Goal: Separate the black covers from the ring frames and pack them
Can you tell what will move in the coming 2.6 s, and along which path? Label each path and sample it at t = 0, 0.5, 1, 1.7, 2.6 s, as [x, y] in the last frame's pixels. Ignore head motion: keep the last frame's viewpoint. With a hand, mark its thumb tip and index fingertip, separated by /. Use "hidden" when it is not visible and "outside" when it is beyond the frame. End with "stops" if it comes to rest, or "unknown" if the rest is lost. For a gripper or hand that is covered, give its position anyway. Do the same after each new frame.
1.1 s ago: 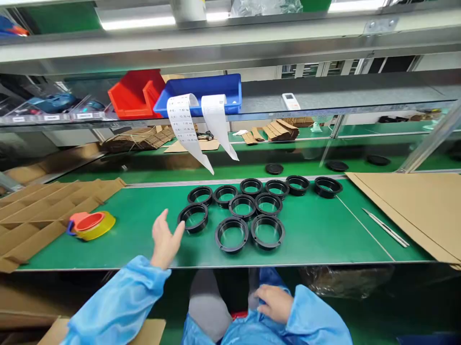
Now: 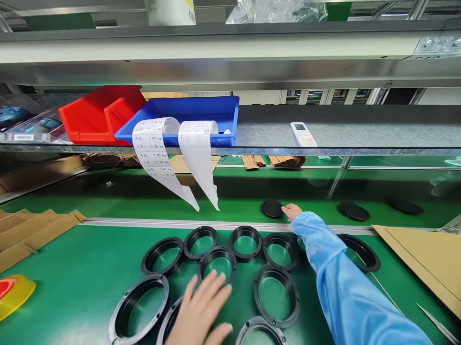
round black vent cover: [272, 208] [271, 205] [193, 344] outside outside
left hand: [228, 331]/[237, 297] outside [176, 321]/[210, 303] outside outside/[191, 339]
right hand: [280, 206]/[281, 209] [270, 203]/[276, 208] outside outside outside/[199, 344]

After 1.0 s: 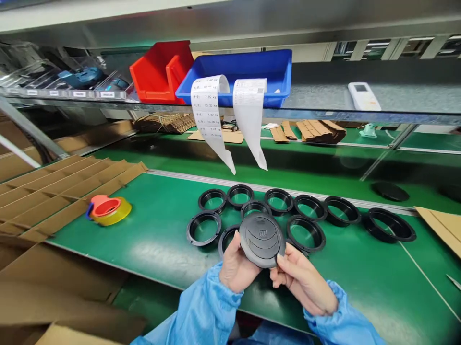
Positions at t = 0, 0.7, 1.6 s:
round black vent cover: [261, 239] [244, 268] [249, 266]
left hand: [238, 232]/[259, 228] [225, 253]/[243, 249] [227, 248]/[246, 245]
right hand: [277, 258]/[272, 256] [263, 267]/[250, 249] [270, 283]/[254, 247]

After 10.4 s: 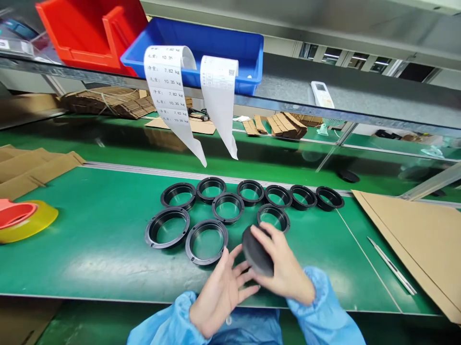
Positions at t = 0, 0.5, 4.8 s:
round black vent cover: [257, 252] [266, 233] hidden
black ring frame: [274, 219] [264, 242] hidden
left hand: [230, 250]/[246, 248] [233, 269]/[243, 272] outside
right hand: [252, 268]/[255, 227] [255, 251]/[265, 217] [205, 286]/[178, 286]

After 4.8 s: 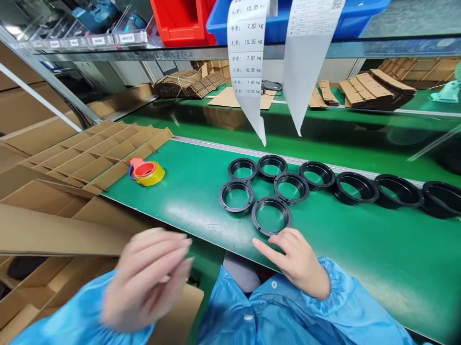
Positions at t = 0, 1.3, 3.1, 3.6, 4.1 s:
left hand: [185, 263]/[185, 252] [320, 229]/[322, 250] unknown
right hand: [276, 252]/[254, 243] [321, 248]/[310, 237] [343, 194]/[331, 209] [336, 196]/[321, 206] [366, 197]/[356, 214]

